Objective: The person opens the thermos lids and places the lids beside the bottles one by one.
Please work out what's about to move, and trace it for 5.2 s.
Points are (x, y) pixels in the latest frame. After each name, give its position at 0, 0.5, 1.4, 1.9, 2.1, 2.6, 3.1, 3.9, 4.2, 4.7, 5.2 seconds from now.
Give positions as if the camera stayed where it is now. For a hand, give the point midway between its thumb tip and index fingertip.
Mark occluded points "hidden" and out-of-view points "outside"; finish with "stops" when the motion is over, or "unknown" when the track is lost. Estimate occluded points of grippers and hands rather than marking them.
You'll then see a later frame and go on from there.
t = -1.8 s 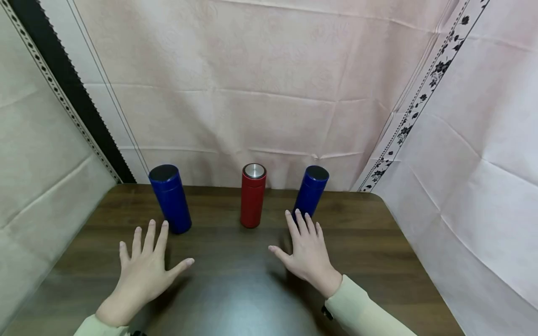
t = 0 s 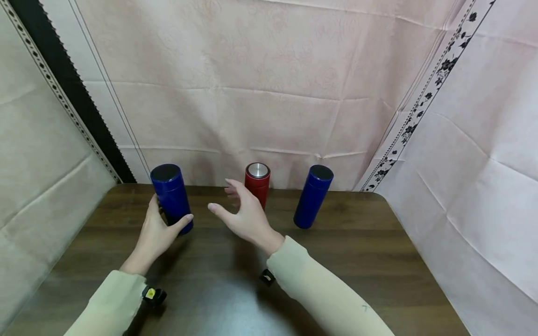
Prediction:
blue thermos bottle: (174, 204) (175, 206) (200, 216) (232, 224) (241, 235) (231, 243) (228, 246) (235, 252) (236, 249) stops
blue thermos lid: (166, 176) (166, 176) (217, 196) (260, 208) (274, 222) (274, 232) (274, 237) (277, 243) (277, 242) stops
left hand: (171, 201) (172, 202) (200, 215) (232, 225) (239, 235) (238, 241) (238, 246) (240, 251) (240, 249) stops
right hand: (216, 192) (196, 190) (212, 200) (255, 212) (267, 224) (274, 233) (269, 233) (269, 241) stops

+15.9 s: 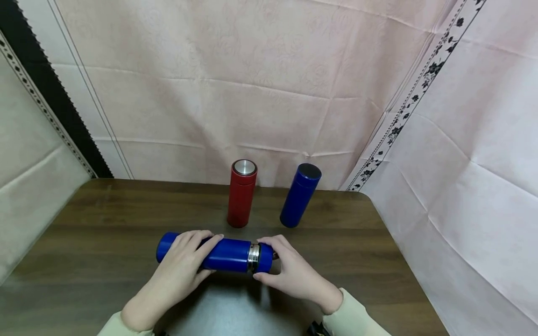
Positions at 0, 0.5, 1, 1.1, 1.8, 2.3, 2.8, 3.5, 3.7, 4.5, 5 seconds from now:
blue thermos bottle: (214, 254) (209, 253) (203, 242) (205, 238) (198, 210) (191, 199) (190, 193) stops
blue thermos lid: (265, 259) (261, 258) (269, 255) (269, 254) (240, 247) (225, 248) (220, 252) stops
left hand: (219, 255) (211, 253) (203, 243) (202, 240) (195, 210) (190, 195) (188, 190) (189, 188) (189, 189) (183, 190) (187, 200)
right hand: (253, 258) (253, 258) (262, 253) (263, 254) (234, 246) (221, 247) (215, 252) (218, 254) (218, 254) (229, 242) (255, 222)

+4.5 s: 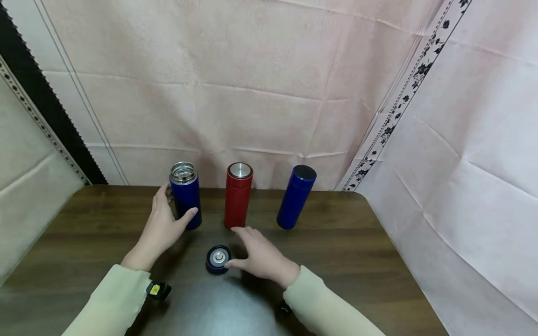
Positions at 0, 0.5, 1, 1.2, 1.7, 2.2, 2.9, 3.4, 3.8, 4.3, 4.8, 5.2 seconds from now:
red thermos bottle: (237, 203) (237, 203) (237, 203) (237, 203) (237, 203) (237, 204) (238, 204) (241, 210) (243, 209) (234, 222) (230, 235) (226, 234)
red thermos lid with steel top: (240, 174) (240, 174) (240, 174) (240, 174) (240, 174) (240, 173) (241, 174) (247, 185) (257, 195) (258, 204) (265, 222) (268, 228)
left hand: (179, 194) (183, 204) (197, 208) (204, 210) (220, 203) (233, 195) (237, 194) (240, 201) (243, 208) (240, 222) (230, 237) (227, 235)
right hand: (227, 246) (252, 225) (259, 214) (259, 209) (254, 190) (240, 173) (236, 175) (241, 186) (249, 195) (250, 206) (262, 223) (267, 227)

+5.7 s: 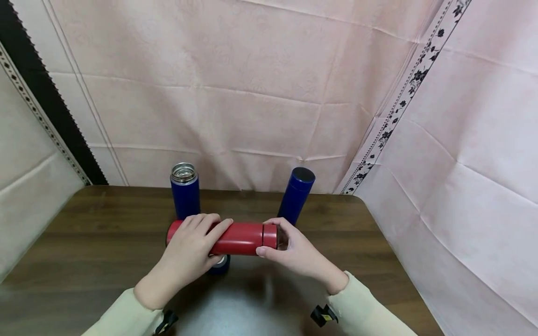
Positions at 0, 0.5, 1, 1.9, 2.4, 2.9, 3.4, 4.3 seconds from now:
red thermos bottle: (223, 238) (217, 237) (218, 241) (230, 242) (228, 251) (226, 245) (220, 237) (220, 240)
left hand: (226, 239) (221, 237) (220, 241) (226, 242) (226, 251) (227, 245) (224, 238) (224, 241)

